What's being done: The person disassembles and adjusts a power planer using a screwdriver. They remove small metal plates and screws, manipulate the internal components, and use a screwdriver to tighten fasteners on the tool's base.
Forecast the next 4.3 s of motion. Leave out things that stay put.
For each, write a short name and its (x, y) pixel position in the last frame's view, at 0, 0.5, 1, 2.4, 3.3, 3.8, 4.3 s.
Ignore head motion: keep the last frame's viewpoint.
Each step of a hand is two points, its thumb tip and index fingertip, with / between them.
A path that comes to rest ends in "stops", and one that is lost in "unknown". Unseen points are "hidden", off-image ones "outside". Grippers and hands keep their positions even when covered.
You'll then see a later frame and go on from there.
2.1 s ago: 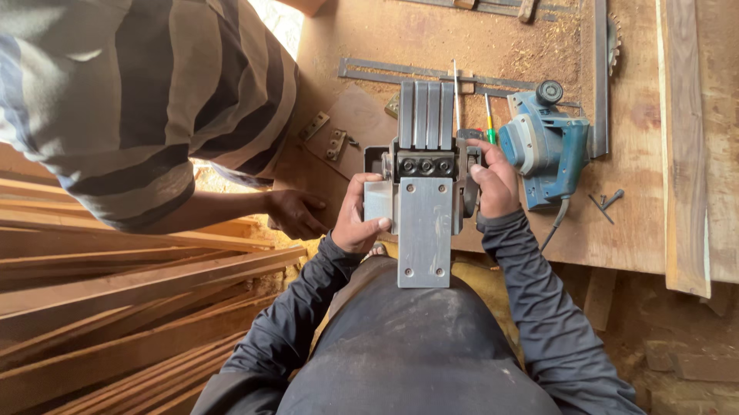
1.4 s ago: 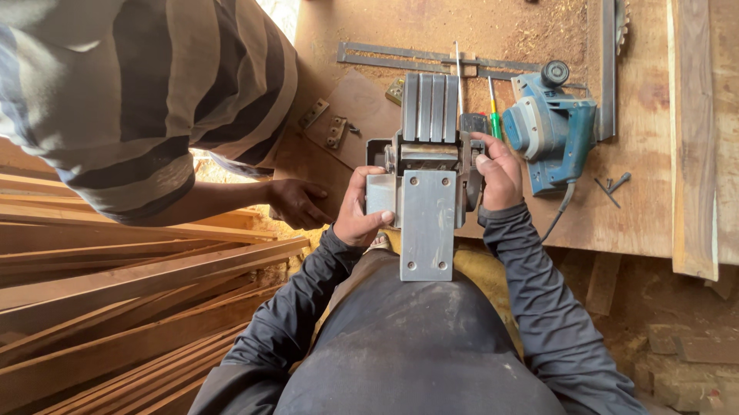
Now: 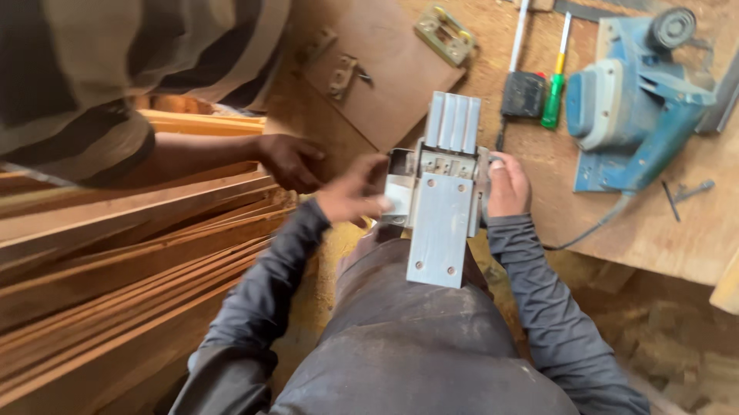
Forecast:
grey power planer with silver base: (442, 190) (440, 187) (429, 190) (424, 202) stops
slotted metal planer blade plate: (320, 44) (328, 46) (322, 43) (436, 119) (431, 123) stops
left hand: (383, 203)/(379, 164) (324, 73)/(314, 56) (309, 60)/(314, 56) (416, 162)/(424, 152) (411, 157)/(422, 133) (413, 158)/(429, 126) (412, 161)/(428, 121)
right hand: (498, 164)/(492, 156) (495, 165)/(486, 160) (497, 155)/(504, 140) (480, 187)/(490, 164) (469, 171)/(478, 155) (456, 176)/(459, 170) (454, 177)/(460, 177)

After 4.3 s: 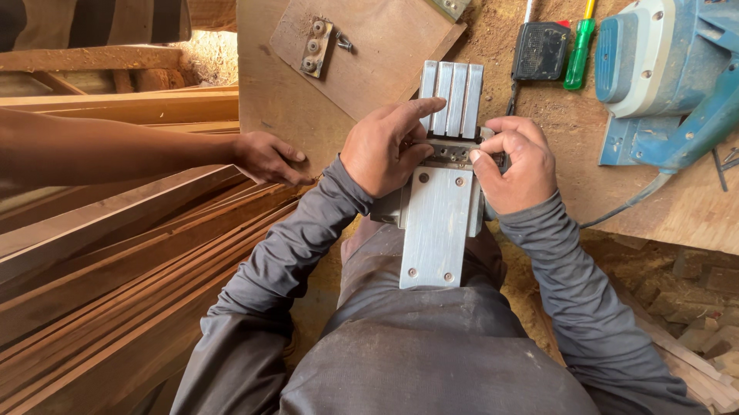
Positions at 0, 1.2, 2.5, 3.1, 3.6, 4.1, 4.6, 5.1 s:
left hand: (424, 150)/(440, 99) (420, 151)/(434, 96) (419, 151)/(409, 87) (419, 150)/(455, 141) (428, 148)/(460, 145) (428, 149)/(460, 147) (433, 154)/(463, 153) (405, 220)/(401, 146)
right hand: (478, 155)/(486, 155) (473, 153)/(485, 152) (477, 156)/(491, 143) (494, 166)/(474, 147) (508, 157)/(492, 133) (510, 150)/(509, 125) (511, 142)/(504, 127) (511, 136)/(506, 130)

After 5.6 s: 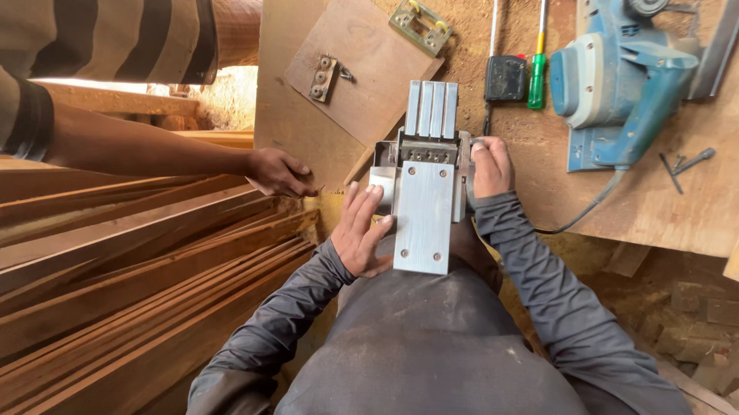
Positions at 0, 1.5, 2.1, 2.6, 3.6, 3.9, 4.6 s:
grey power planer with silver base: (425, 179) (418, 143) (420, 141) (419, 139) (435, 148) stops
left hand: (400, 254)/(387, 217) (411, 233)/(338, 159) (411, 234)/(324, 146) (414, 227)/(328, 152) (453, 231)/(341, 178) (465, 226)/(350, 183) (472, 216)/(352, 187)
right hand: (479, 146)/(475, 145) (465, 90)/(464, 86) (469, 91)/(465, 87) (466, 87)/(465, 84) (466, 89)/(466, 85) (463, 84)/(462, 82) (459, 79)/(458, 77)

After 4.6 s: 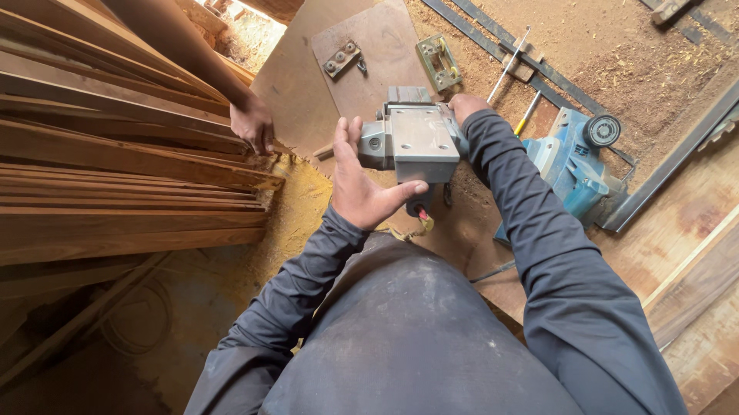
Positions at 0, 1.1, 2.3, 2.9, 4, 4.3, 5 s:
grey power planer with silver base: (416, 138) (416, 142) (399, 166) (398, 113) (397, 122) (394, 120) (398, 141)
slotted metal planer blade plate: hidden hidden hidden (405, 138) (401, 140) (403, 132) (377, 129)
left hand: (423, 187)/(338, 120) (419, 189)/(340, 125) (354, 164)/(350, 132) (380, 144)/(382, 117) (368, 129)/(368, 112) (376, 135)/(371, 116) (354, 126)/(368, 129)
right hand: (452, 106)/(452, 105) (450, 107)/(449, 107) (448, 165)/(447, 161) (448, 145)/(463, 128) (415, 151)/(416, 142) (417, 142)/(419, 135) (424, 233)/(431, 216)

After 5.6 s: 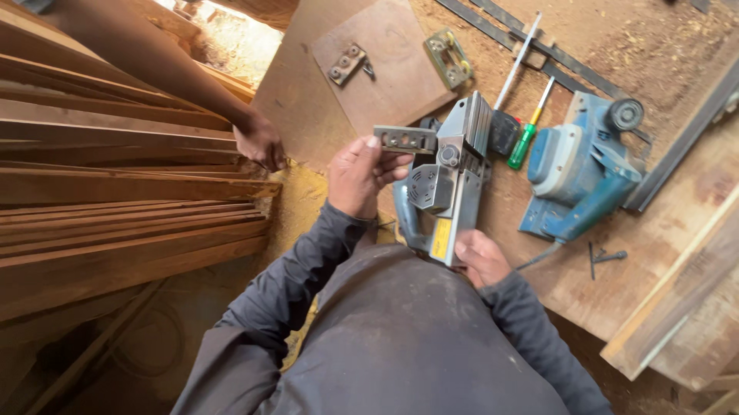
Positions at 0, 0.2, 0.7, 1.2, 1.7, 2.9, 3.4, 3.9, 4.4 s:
grey power planer with silver base: (448, 179) (463, 170) (455, 166) stops
slotted metal planer blade plate: (404, 139) (399, 142) (393, 164) (389, 165) (382, 169) (394, 177) (386, 174) (382, 178) (389, 179)
green and yellow screwdriver: (529, 130) (529, 130) (529, 130) (549, 89) (540, 117) (417, 247) (416, 243) (417, 247) (423, 248)
left hand: (371, 138)/(392, 138) (370, 141)/(387, 143) (364, 153)/(382, 154) (383, 174)/(383, 158) (380, 177)/(380, 160) (391, 184)/(397, 171) (388, 184)/(393, 167) (381, 189)/(386, 169) (384, 191)/(392, 170)
right hand: (459, 245)/(449, 240) (461, 241)/(450, 231) (524, 120)/(529, 115) (518, 113)/(533, 106) (551, 85)/(564, 80) (447, 265)/(445, 231) (453, 258)/(442, 230) (446, 265)/(440, 232) (451, 270)/(438, 232)

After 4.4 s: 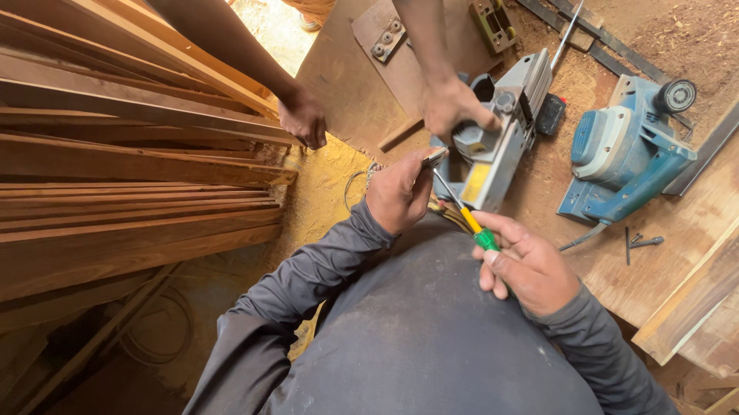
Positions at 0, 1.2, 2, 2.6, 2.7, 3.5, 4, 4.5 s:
slotted metal planer blade plate: (434, 158) (438, 161) (436, 161) (438, 159) (437, 160) (459, 173) (470, 188) (468, 190)
green and yellow screwdriver: (475, 226) (480, 222) (484, 223) (487, 221) (491, 222) (579, 202) (511, 174) (511, 174)
left hand: (427, 172)/(438, 148) (433, 174)/(441, 152) (430, 174)/(440, 152) (432, 171)/(441, 151) (431, 172)/(442, 151) (453, 177)/(464, 163) (465, 193)/(471, 175) (458, 187)/(470, 179)
right hand: (491, 255)/(475, 218) (499, 251)/(481, 216) (501, 245)/(488, 215) (501, 241)/(488, 213) (502, 241)/(490, 216) (543, 208)/(554, 169) (484, 178)/(479, 167) (480, 180)/(482, 175)

